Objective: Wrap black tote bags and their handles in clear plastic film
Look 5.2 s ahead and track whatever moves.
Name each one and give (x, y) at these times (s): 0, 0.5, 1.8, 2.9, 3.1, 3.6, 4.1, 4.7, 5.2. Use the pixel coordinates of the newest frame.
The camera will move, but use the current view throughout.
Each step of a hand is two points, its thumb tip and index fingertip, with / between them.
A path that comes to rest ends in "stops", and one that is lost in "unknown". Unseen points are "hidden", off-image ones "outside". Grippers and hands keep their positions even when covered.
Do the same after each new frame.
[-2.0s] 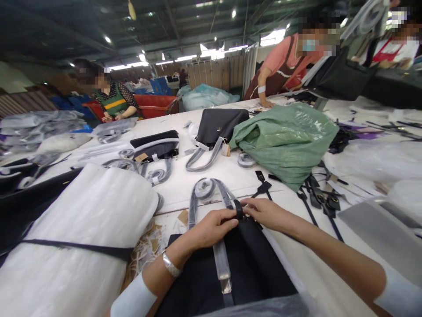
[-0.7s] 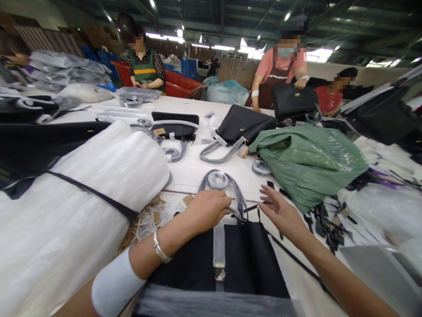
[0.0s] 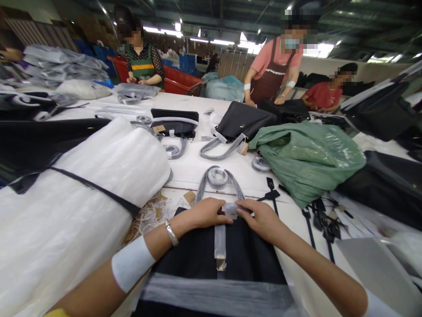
black tote bag: (216, 264) (219, 264) (216, 269) outside stops
left hand: (231, 223)/(224, 214) (229, 226)/(231, 222) (192, 197)/(198, 196) unknown
right hand: (238, 209)/(233, 204) (239, 212)/(236, 213) (229, 225)/(227, 217) outside outside outside unknown

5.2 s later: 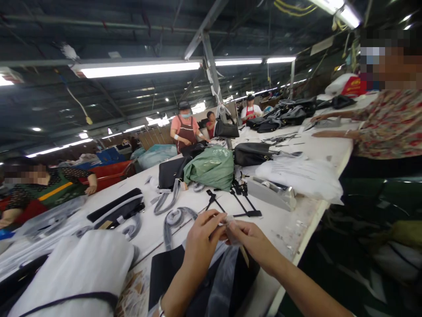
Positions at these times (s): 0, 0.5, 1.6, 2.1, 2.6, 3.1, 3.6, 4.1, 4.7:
brown paper tag with string: (232, 234) (237, 232) (241, 232) (238, 242) (293, 266) hidden hidden hidden hidden
left hand: (222, 227)/(225, 216) (216, 214)/(218, 218) (236, 221)/(237, 226) unknown
right hand: (228, 224)/(219, 234) (239, 222)/(230, 231) (250, 239)/(248, 212) (246, 244)/(235, 250) (262, 230)/(259, 240) (197, 219)/(197, 226) (309, 179)/(307, 182) (306, 200)/(301, 203) (301, 186)/(296, 186)

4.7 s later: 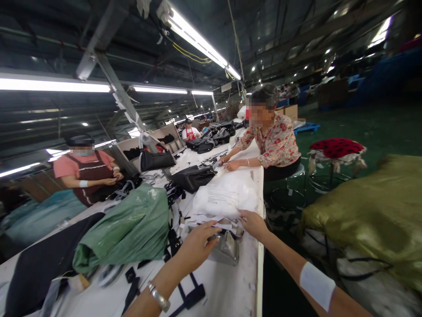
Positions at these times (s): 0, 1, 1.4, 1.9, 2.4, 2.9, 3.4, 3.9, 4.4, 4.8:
left hand: (217, 239)/(222, 230) (239, 201)/(237, 197) (237, 211)/(239, 210) (201, 243)/(207, 228) outside outside outside unknown
right hand: (240, 217)/(237, 217) (242, 231)/(233, 231) (243, 231)/(235, 231) (240, 229)/(234, 227) (173, 290)/(178, 276) outside outside outside outside outside

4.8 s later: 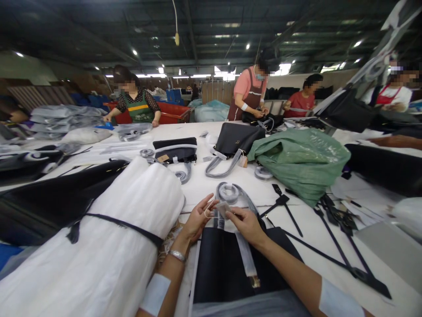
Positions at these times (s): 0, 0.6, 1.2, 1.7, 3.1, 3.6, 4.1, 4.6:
clear plastic film strip: (254, 306) (254, 306) (254, 306) (254, 306) (275, 302) (272, 297) (270, 302) (258, 299)
brown paper tag with string: (222, 210) (207, 214) (190, 244) hidden hidden hidden hidden hidden
left hand: (212, 210)/(212, 195) (206, 209)/(211, 192) (189, 245)/(195, 231) (192, 271)/(196, 254) outside outside outside outside
right hand: (227, 212)/(222, 213) (225, 216)/(220, 214) (231, 209)/(225, 206) (331, 281)/(313, 249) outside outside outside outside

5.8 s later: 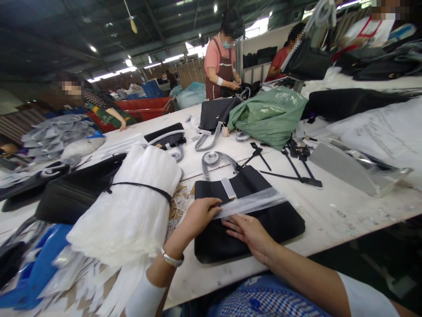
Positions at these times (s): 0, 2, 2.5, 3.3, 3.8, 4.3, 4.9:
right hand: (230, 214)/(225, 216) (399, 157)/(391, 162) unknown

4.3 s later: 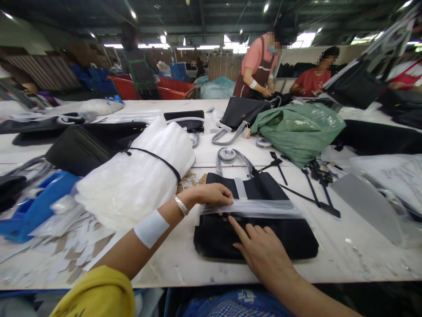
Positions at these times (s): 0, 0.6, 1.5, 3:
left hand: (237, 207)/(231, 207) (238, 207)/(231, 207) (239, 206)/(231, 208) (228, 206)/(230, 200)
right hand: (238, 242)/(230, 217) (250, 228)/(228, 214) (222, 233)/(209, 222) (236, 212)/(226, 197)

